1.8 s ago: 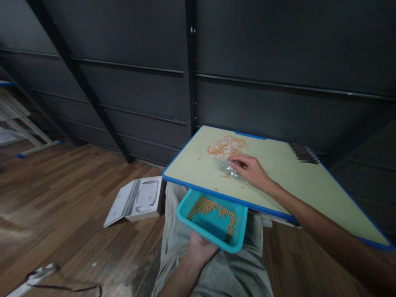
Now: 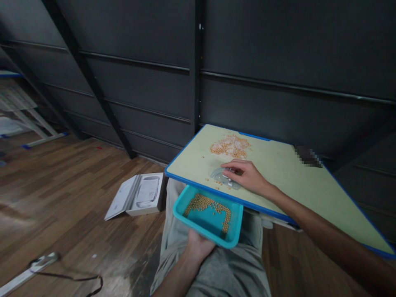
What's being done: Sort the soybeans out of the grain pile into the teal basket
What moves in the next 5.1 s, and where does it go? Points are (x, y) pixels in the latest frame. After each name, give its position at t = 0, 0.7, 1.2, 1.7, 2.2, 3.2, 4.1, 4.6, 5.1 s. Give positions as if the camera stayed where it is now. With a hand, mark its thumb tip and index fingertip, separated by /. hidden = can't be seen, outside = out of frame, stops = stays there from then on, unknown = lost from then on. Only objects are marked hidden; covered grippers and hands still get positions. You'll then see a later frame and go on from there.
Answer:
teal plastic basket: (209, 215) (204, 214) (193, 209) (198, 211) (204, 212) hidden (230, 225) stops
clear plastic protractor: (225, 177) (219, 170) (200, 150) (186, 176) (229, 167) (288, 149) (277, 150) (267, 160) (258, 181)
left hand: (206, 210)/(213, 200) (203, 210)/(210, 201) (185, 205)/(197, 200) unknown
right hand: (226, 174)/(221, 169) (220, 166)/(215, 162) (201, 149)/(198, 149) (188, 176)/(184, 174) (233, 162)/(229, 160) (293, 149)/(289, 146) (282, 149)/(280, 146) (270, 158)/(267, 157) (258, 176)/(256, 173)

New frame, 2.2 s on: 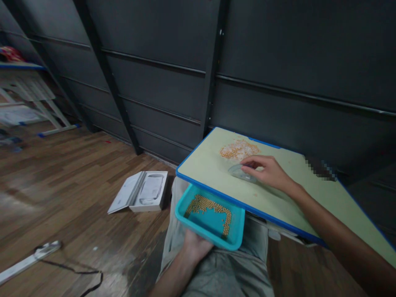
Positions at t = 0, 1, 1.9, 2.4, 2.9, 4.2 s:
teal plastic basket: (210, 216) hidden (236, 232) (236, 232) (236, 231) (230, 230)
clear plastic protractor: (241, 172) (300, 159) (288, 159) (278, 169) (269, 190) (264, 175)
right hand: (245, 168)/(241, 165) (305, 159)/(301, 156) (295, 158)/(291, 155) (282, 167)/(278, 165) (270, 185)/(267, 181) (266, 170)/(263, 167)

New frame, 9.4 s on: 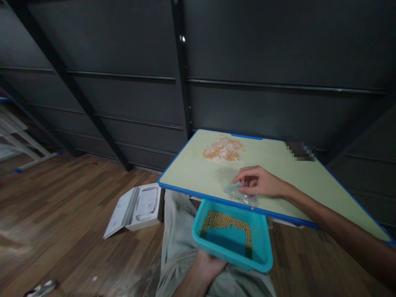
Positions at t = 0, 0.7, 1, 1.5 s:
clear plastic protractor: (240, 194) (236, 189) (227, 173) (227, 158)
right hand: (240, 191)/(233, 185) (235, 186)/(228, 182) (228, 170)/(222, 168) (228, 157)/(222, 154)

